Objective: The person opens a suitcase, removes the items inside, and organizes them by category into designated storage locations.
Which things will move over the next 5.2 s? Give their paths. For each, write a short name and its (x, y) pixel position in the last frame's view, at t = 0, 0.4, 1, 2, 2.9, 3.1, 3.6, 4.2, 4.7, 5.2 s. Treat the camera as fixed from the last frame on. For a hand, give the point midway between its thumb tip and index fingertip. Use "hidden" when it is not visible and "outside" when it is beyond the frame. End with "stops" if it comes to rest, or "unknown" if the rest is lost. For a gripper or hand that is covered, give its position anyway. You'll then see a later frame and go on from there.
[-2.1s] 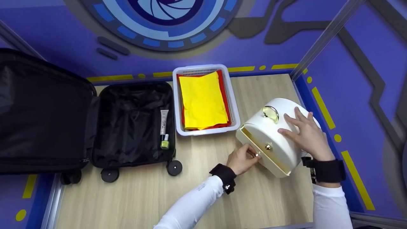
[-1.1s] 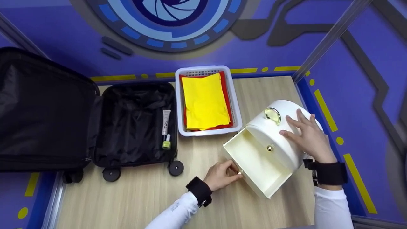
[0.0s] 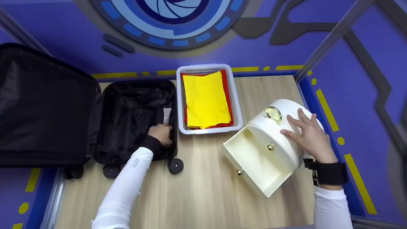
small yellow bottle with white cap: hidden hidden (170, 125) (238, 144) hidden hidden hidden (250, 161) stops
left hand: (173, 138) (172, 140) (174, 126) (246, 147) (257, 170) (258, 170) (261, 160) (228, 159) (238, 178) (242, 175)

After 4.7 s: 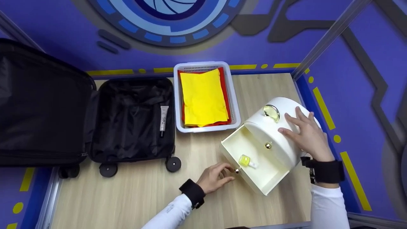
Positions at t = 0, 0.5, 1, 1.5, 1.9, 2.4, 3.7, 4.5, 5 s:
upper cream drawer with gold knob: (254, 160) (255, 159) (259, 156) (262, 151) stops
lower cream drawer with gold knob: hidden hidden hidden hidden hidden hidden (257, 155) (249, 162) (247, 164)
left hand: (236, 176) (239, 173) (249, 167) (257, 156) (261, 154) (258, 154) (254, 158) (236, 171) (234, 174)

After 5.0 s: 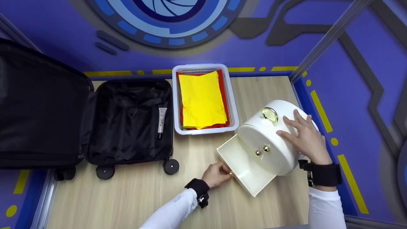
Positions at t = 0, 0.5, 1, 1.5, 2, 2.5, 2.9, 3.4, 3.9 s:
pale cosmetic tube with black cap: (162, 122) (162, 122) (162, 117) (162, 114) (163, 114) (155, 101) (198, 109) (241, 154) (245, 169)
left hand: (232, 176) (214, 157) (173, 112) (167, 121) (166, 121) (161, 106) (200, 115) (240, 157) (247, 173)

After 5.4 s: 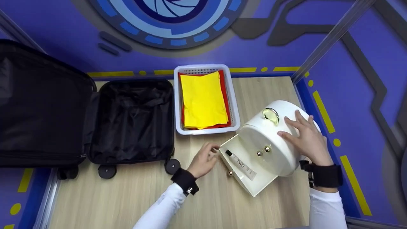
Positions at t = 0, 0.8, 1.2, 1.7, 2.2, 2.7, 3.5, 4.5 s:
lower cream drawer with gold knob: (246, 167) (246, 167) (246, 167) (247, 166) (251, 163) (254, 159) stops
left hand: (221, 154) (230, 176) (232, 176) (234, 175) (243, 170) (249, 164) (254, 160) (201, 145)

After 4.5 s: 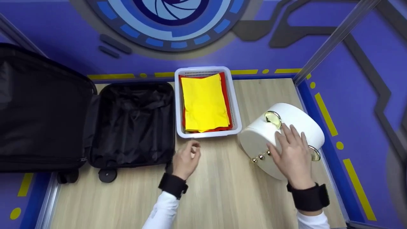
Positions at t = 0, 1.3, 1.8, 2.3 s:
white cosmetic organizer box: (280, 139) (279, 120) (266, 91) (261, 78)
left hand: (202, 149) (175, 160) (172, 160) (170, 161)
right hand: (275, 141) (266, 128) (263, 97) (258, 82)

